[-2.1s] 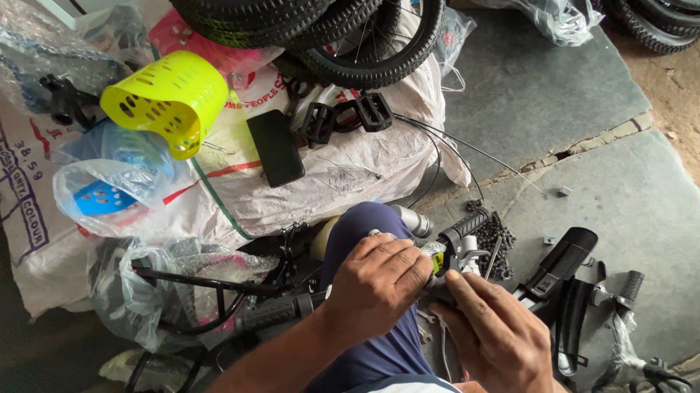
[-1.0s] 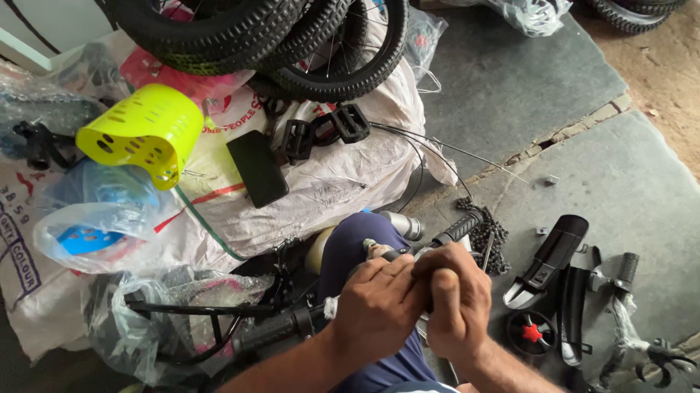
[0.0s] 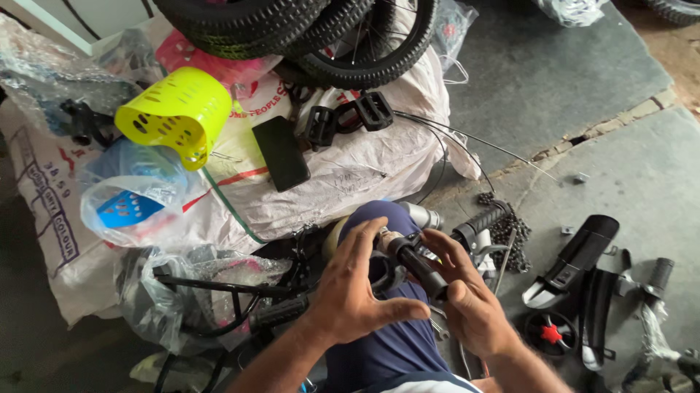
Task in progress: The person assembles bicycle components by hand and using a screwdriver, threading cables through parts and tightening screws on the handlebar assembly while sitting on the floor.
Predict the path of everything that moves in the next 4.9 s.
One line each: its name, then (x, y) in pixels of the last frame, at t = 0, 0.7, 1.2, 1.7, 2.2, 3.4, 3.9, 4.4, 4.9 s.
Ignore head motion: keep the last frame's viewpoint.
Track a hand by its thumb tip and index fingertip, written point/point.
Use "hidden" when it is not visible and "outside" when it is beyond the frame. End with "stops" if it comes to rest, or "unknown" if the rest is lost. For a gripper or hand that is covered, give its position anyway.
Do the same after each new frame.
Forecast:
black bicycle handlebar assembly with stem and clamp: (402, 257) (400, 259) (400, 258) (398, 260) (402, 258) (397, 268) (398, 271) (405, 273) (401, 267)
left hand: (418, 313)/(376, 215) (420, 293)/(399, 230) (404, 283)/(385, 236) (403, 283)/(391, 239) (401, 274)/(403, 248) (397, 281)/(391, 252) (414, 320)/(390, 300) (419, 322)/(393, 310) (406, 300)/(388, 286)
right hand: (461, 285)/(423, 236) (435, 269)/(414, 240) (426, 262)/(413, 236) (425, 263)/(409, 240) (420, 257)/(409, 246) (408, 269)/(399, 259) (426, 313)/(410, 276) (426, 323)/(432, 288) (417, 300)/(421, 278)

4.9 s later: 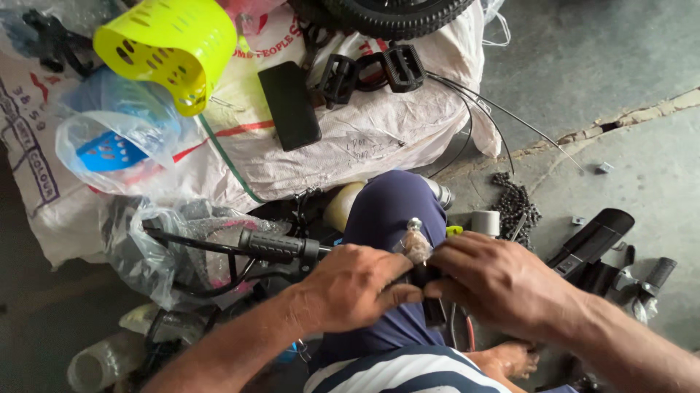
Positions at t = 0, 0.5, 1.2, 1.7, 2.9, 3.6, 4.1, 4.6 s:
black bicycle handlebar assembly with stem and clamp: (418, 257) (417, 249) (423, 247) (419, 248) (419, 253) (540, 345) outside outside
left hand: (421, 296)/(400, 275) (417, 273)/(402, 255) (421, 261)/(406, 246) (415, 257)/(402, 249) (410, 249)/(440, 229) (531, 298)/(521, 245) outside/(672, 383) outside/(680, 345)
right hand: (432, 296)/(438, 271) (436, 265)/(430, 256) (434, 249)/(434, 239) (433, 247)/(429, 245) (432, 280)/(426, 251) (544, 375)/(549, 319) outside outside

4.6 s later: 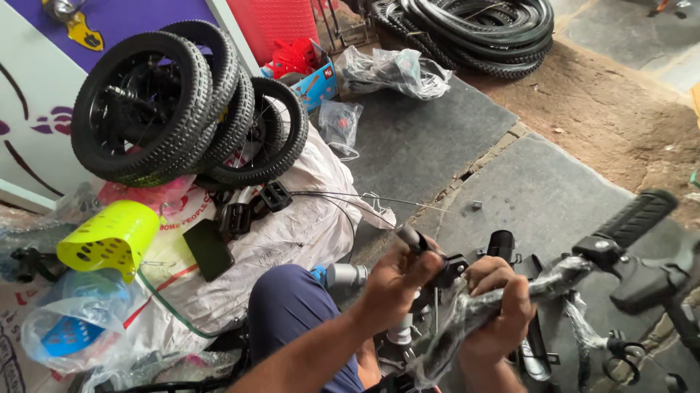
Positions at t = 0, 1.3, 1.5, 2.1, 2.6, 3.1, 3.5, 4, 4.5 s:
black bicycle handlebar assembly with stem and clamp: (459, 317) (346, 356) (345, 356) (384, 341) (389, 316) (400, 263) (376, 232) (390, 233) (387, 227)
left hand: (443, 264)/(438, 255) (327, 369)/(329, 333) (324, 362)/(332, 333) (366, 329)/(360, 295) (387, 301)/(390, 279) (387, 285)/(394, 266) (377, 254)/(389, 253) (382, 250)/(391, 255) (365, 249)/(391, 255)
right hand: (525, 289)/(482, 301) (371, 364)/(361, 329) (362, 353)/(358, 325) (398, 320)/(407, 276) (413, 298)/(401, 268) (440, 251)/(402, 245) (432, 247)/(412, 241) (402, 282)/(406, 279) (406, 274)/(401, 277)

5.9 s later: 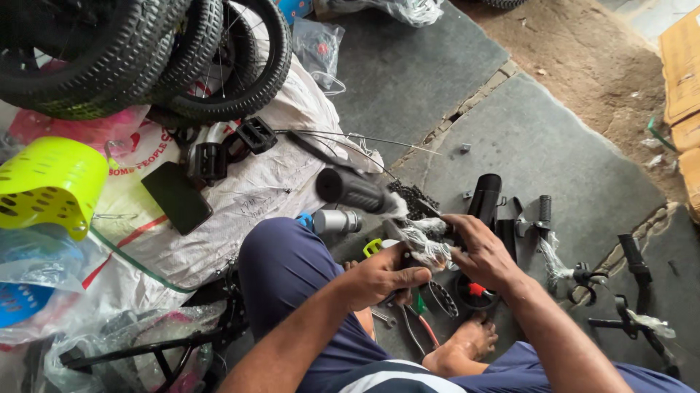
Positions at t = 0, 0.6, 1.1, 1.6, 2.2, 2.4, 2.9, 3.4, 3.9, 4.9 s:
black bicycle handlebar assembly with stem and clamp: (416, 235) (416, 220) (406, 225) (321, 312) (303, 303) (311, 305) (311, 303) (298, 307) (439, 246) (386, 184)
long green-handled screwdriver: (419, 295) (419, 295) (419, 295) (419, 295) (419, 295) (419, 295) (419, 295) (419, 295) (425, 274) (432, 253)
left hand: (427, 272)/(438, 260) (428, 250)/(405, 217) (398, 253)/(402, 232) (312, 334)/(314, 309) (300, 327)/(294, 272) (302, 330)/(302, 276) (302, 321)/(301, 280) (309, 352)/(292, 301) (402, 282)/(430, 213) (399, 207)/(380, 193)
right hand: (449, 249)/(452, 219) (437, 250)/(442, 254) (433, 266)/(451, 224) (340, 341)/(328, 272) (314, 323)/(307, 272) (318, 325)/(315, 271) (317, 324)/(315, 276) (328, 315)/(330, 260) (418, 297)/(410, 248) (432, 276)/(443, 262)

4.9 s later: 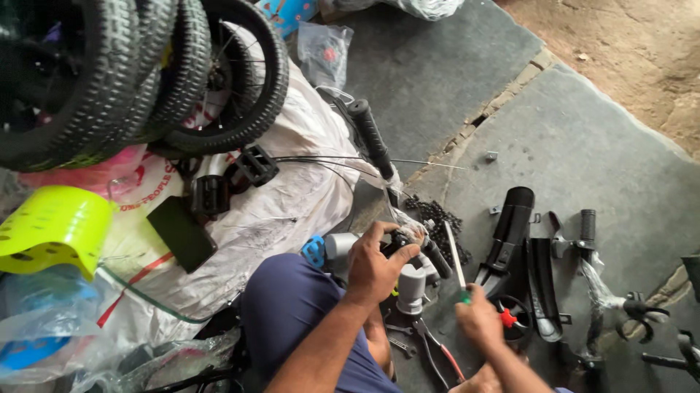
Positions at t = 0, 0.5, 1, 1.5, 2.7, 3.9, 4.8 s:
black bicycle handlebar assembly with stem and clamp: (402, 221) (384, 226) (387, 233) (390, 233) stops
long green-handled screwdriver: (459, 273) (475, 324) (486, 332) (472, 349) (479, 349) (479, 351) (486, 350)
left hand: (418, 248)/(396, 231) (405, 250)/(384, 238) (407, 256)/(385, 243) (407, 263)/(385, 243) stops
right hand: (459, 302)/(471, 286) (530, 383)/(526, 363) (542, 387)/(530, 359) outside/(517, 382) outside/(537, 389) outside/(522, 390) outside/(534, 391)

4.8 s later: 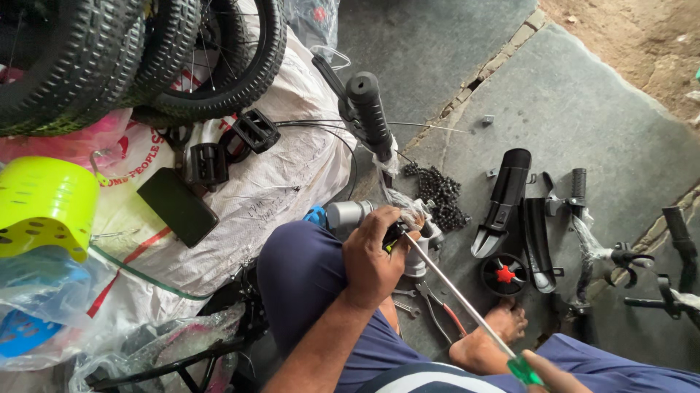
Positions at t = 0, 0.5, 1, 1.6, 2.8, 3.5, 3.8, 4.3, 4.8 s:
black bicycle handlebar assembly with stem and clamp: (402, 204) (399, 205) (398, 207) (402, 208) (398, 211) (381, 257) (381, 257) (383, 253) (388, 255)
long green-handled screwdriver: (479, 319) (476, 321) (478, 327) (478, 326) (479, 323) (477, 357) (479, 362) (485, 366) (475, 371)
left hand: (418, 234)/(397, 212) (413, 236)/(395, 213) (416, 238)/(396, 217) (416, 239)/(400, 216) (413, 238)/(394, 220) (401, 285)/(381, 267) (399, 283)/(378, 269) (402, 282)/(388, 264) (409, 281)/(391, 266)
right hand: (529, 382)/(525, 354) (532, 377)/(520, 357) (529, 380)/(521, 358) outside/(530, 369) outside/(535, 372) outside/(542, 379) outside/(552, 384) outside/(561, 392) outside

